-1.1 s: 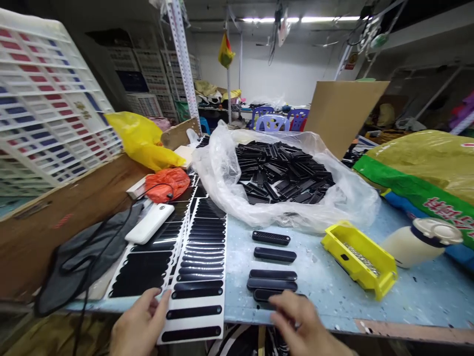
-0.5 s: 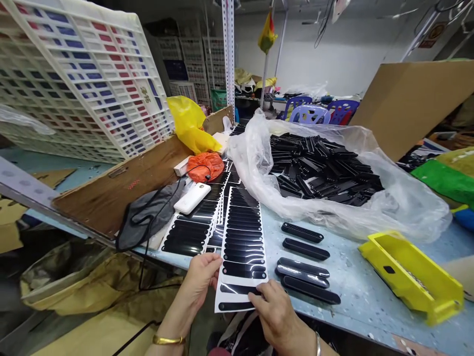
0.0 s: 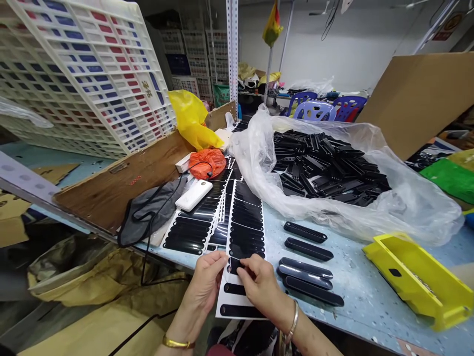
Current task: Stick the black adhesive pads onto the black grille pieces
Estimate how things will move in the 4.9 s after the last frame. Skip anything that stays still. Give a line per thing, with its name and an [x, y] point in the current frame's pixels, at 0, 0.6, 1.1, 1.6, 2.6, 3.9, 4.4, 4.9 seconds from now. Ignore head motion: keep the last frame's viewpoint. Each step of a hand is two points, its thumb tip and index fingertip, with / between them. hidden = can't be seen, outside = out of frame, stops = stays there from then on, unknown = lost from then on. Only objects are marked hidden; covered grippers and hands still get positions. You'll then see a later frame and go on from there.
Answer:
white backing sheet of black pads: [246, 244] [249, 243] [246, 242] [234, 230] stops
black adhesive pad: [238, 270] [243, 267] [254, 257] [320, 289] [309, 230] [309, 220] stops
left hand: [234, 256]/[230, 263] [241, 255]/[235, 266] [229, 252]/[227, 261] [231, 240]/[229, 251] [289, 217]/[287, 230] [287, 226]/[289, 222] stops
right hand: [240, 268]/[235, 269] [238, 256]/[241, 269] [254, 248]/[255, 262] [333, 279]/[321, 270] [312, 242]/[307, 240] [319, 231]/[320, 236] [318, 232]/[319, 237] [314, 233]/[318, 237]

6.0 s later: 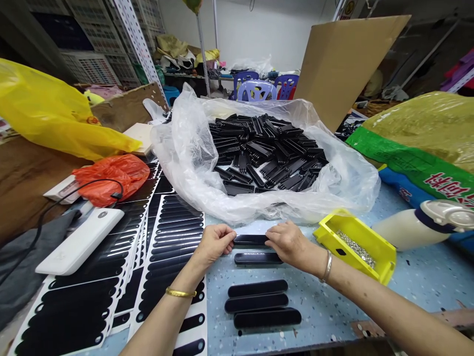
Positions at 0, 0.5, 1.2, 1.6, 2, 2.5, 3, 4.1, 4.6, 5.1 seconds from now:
left hand: [240, 232]/[235, 239] [240, 243]/[241, 237] [239, 246]/[241, 240] [239, 246]/[242, 241] [239, 246]/[242, 241] [241, 234]/[241, 238] [243, 237]/[241, 241] [245, 235]/[240, 240] [243, 236]/[240, 241] [240, 237]/[239, 244]
right hand: [268, 240]/[271, 245] [270, 240]/[269, 243] [275, 241]/[272, 243] [272, 242]/[270, 243] [271, 241]/[271, 245] [271, 241]/[270, 244] [270, 241]/[269, 243] [272, 243]/[266, 236] [268, 237]/[278, 232] [278, 231]/[276, 241]

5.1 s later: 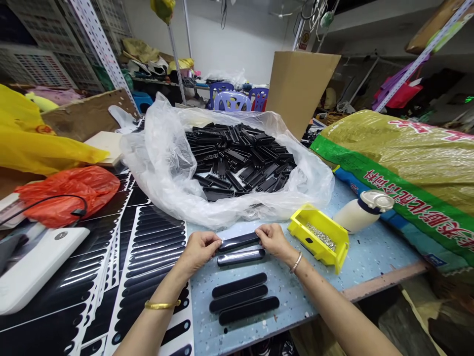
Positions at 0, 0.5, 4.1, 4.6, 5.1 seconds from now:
black adhesive pad: [239, 240] [245, 245] [244, 258] stops
black grille piece: [239, 242] [245, 248] [244, 260] stops
black grille piece: [241, 257] [244, 262] [246, 266] stops
small white box: [9, 211] [9, 211] outside outside outside
left hand: [222, 241]/[222, 248] [238, 242]/[230, 243] outside outside [209, 251]/[216, 237]
right hand: [258, 231]/[257, 241] [257, 240]/[263, 252] unknown

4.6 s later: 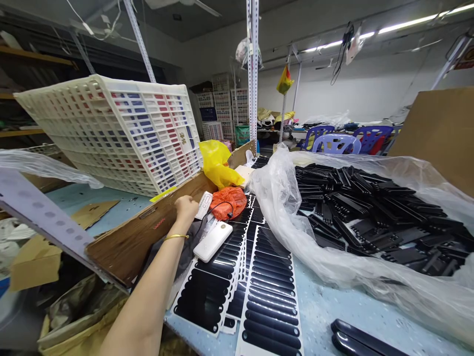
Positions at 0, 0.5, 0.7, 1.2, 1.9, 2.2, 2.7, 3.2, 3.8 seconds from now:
black adhesive pad: [368, 337] [368, 337] [368, 337] [368, 337] [375, 343] [375, 342] [382, 341] [365, 335] [376, 334]
black grille piece: [368, 339] [368, 339] [368, 339] [368, 339] [375, 344] [375, 344] [382, 343] [365, 336] [376, 336]
black grille piece: [355, 348] [355, 348] [355, 348] [355, 348] outside outside [382, 355] [365, 350] [374, 347]
left hand: [203, 199]/[203, 196] [333, 295]/[339, 284] [340, 318]/[348, 324] [355, 346]/[342, 307] outside/[386, 351] outside outside/[378, 344] [352, 339]/[361, 345] [354, 332]/[366, 338]

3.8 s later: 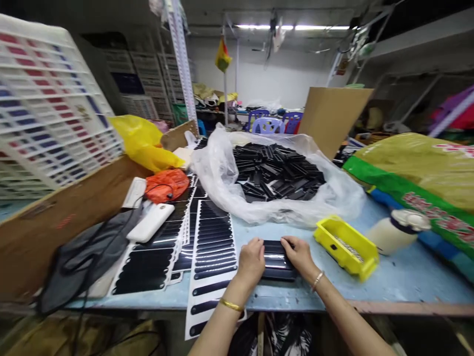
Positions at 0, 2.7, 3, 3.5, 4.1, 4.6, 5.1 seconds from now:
black adhesive pad: [273, 243] [271, 236] [271, 236] [271, 236] [271, 231] [271, 236] [271, 236]
black grille piece: [273, 244] [271, 236] [271, 236] [271, 236] [271, 232] [271, 237] [271, 237]
black grille piece: [274, 251] [273, 244] [273, 244] [273, 244] [271, 240] [272, 248] [270, 249]
black grille piece: [276, 259] [273, 253] [273, 253] [273, 253] [272, 248] [274, 256] [272, 256]
black grille piece: [277, 267] [273, 262] [273, 262] [273, 262] [271, 257] [273, 265] [271, 264]
black grille piece: [278, 276] [273, 270] [273, 270] [273, 270] [271, 264] [273, 274] [270, 272]
left hand: [262, 247]/[268, 247] [253, 281]/[252, 238] [245, 272]/[248, 231] stops
right hand: [284, 238]/[280, 241] [289, 257]/[288, 240] [289, 236]/[283, 231] [292, 286]/[292, 243] [287, 264]/[282, 229] [293, 293]/[284, 241] [288, 285]/[286, 241]

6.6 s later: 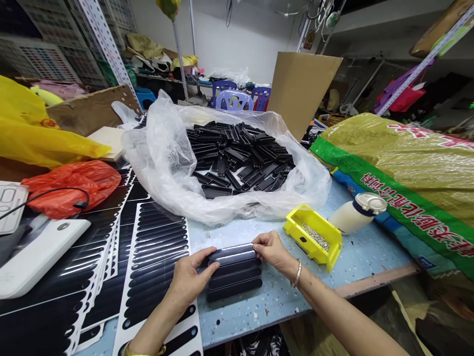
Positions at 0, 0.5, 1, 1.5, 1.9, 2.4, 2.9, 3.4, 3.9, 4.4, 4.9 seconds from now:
black adhesive pad: [232, 251] [230, 250] [232, 248] [237, 245] [236, 243] [235, 245] [246, 239] [246, 239] [243, 244] [238, 243] [233, 242]
black grille piece: [232, 252] [230, 252] [232, 249] [237, 246] [236, 244] [235, 246] [246, 240] [246, 239] [243, 245] [238, 244] [233, 243]
thin metal pin tool: hidden hidden hidden hidden hidden hidden hidden [308, 252] [300, 247] [268, 246] [259, 242]
left hand: [216, 260]/[217, 249] [200, 258]/[202, 244] [208, 257]/[216, 254] [221, 253]/[222, 243] [217, 240]/[220, 237] [213, 243]/[214, 242] [240, 238]/[240, 230] [241, 240]/[244, 238] [238, 245]/[243, 242] [248, 246]/[248, 246] [246, 245]/[248, 247]
right hand: [254, 247]/[252, 251] [255, 237]/[255, 246] [263, 245]/[258, 242] [258, 243]/[254, 249] [255, 244]/[253, 247] [294, 249]/[287, 248] [381, 246]/[376, 248] [309, 261]/[304, 270] [309, 256]/[304, 259] [273, 250]/[269, 247] [268, 245]/[259, 245]

